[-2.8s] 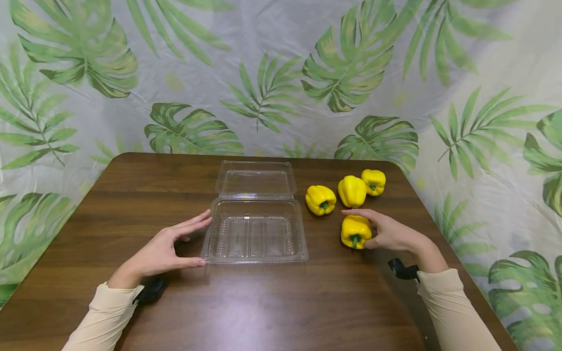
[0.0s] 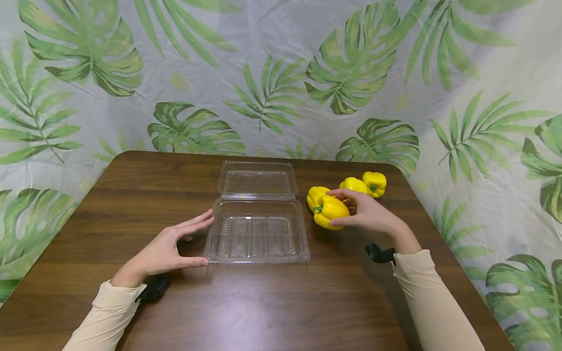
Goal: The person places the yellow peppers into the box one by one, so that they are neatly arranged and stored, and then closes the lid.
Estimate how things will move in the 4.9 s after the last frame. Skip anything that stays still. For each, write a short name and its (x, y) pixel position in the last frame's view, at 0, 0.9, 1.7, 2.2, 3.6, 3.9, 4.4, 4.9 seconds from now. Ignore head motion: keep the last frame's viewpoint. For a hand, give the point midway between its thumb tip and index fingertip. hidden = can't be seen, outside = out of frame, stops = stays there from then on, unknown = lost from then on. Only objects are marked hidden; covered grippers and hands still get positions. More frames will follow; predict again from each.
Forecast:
yellow bell pepper: (331, 213) (295, 200) (265, 201) (253, 206) (238, 222) stops
right hand: (331, 207) (294, 196) (263, 198) (252, 203) (235, 218) stops

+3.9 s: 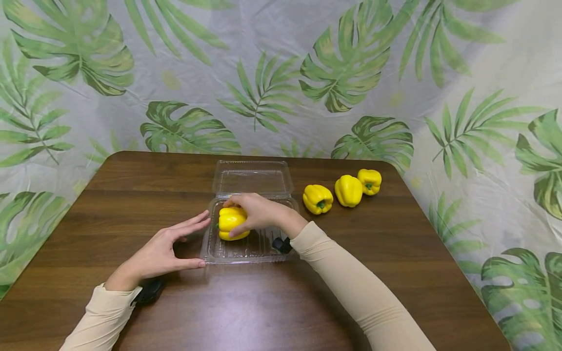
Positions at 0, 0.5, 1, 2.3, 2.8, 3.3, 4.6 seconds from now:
right hand: (231, 220) (233, 220) (232, 218) (268, 193) (295, 189) (309, 190) (317, 198)

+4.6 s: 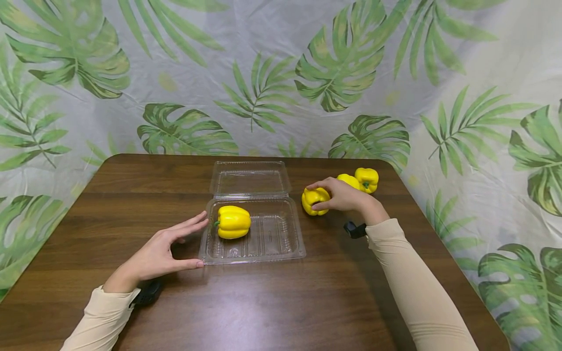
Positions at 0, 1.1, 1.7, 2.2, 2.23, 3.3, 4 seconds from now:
right hand: (314, 198) (324, 203) (324, 202) (319, 201) (319, 201) (319, 200) (317, 195)

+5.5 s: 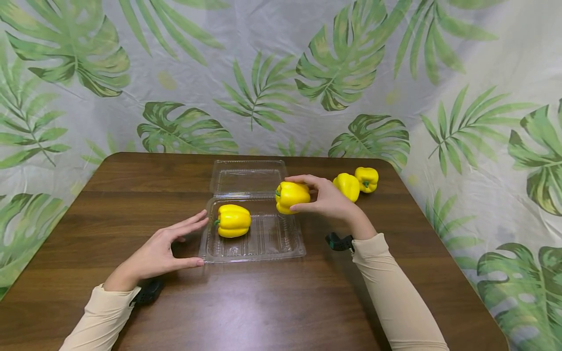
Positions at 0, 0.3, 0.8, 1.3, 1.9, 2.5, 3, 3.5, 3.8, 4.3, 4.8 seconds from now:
yellow bell pepper: (292, 198) (285, 200) (276, 205) (270, 210) (268, 213) stops
right hand: (292, 194) (285, 196) (275, 202) (267, 207) (264, 211) (263, 212) (263, 214) stops

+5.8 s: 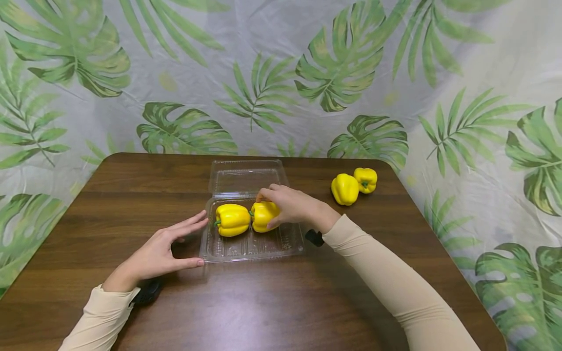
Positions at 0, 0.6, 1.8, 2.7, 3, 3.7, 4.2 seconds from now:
right hand: (266, 215) (269, 215) (325, 174) (346, 180) (347, 180) (346, 183) (346, 185)

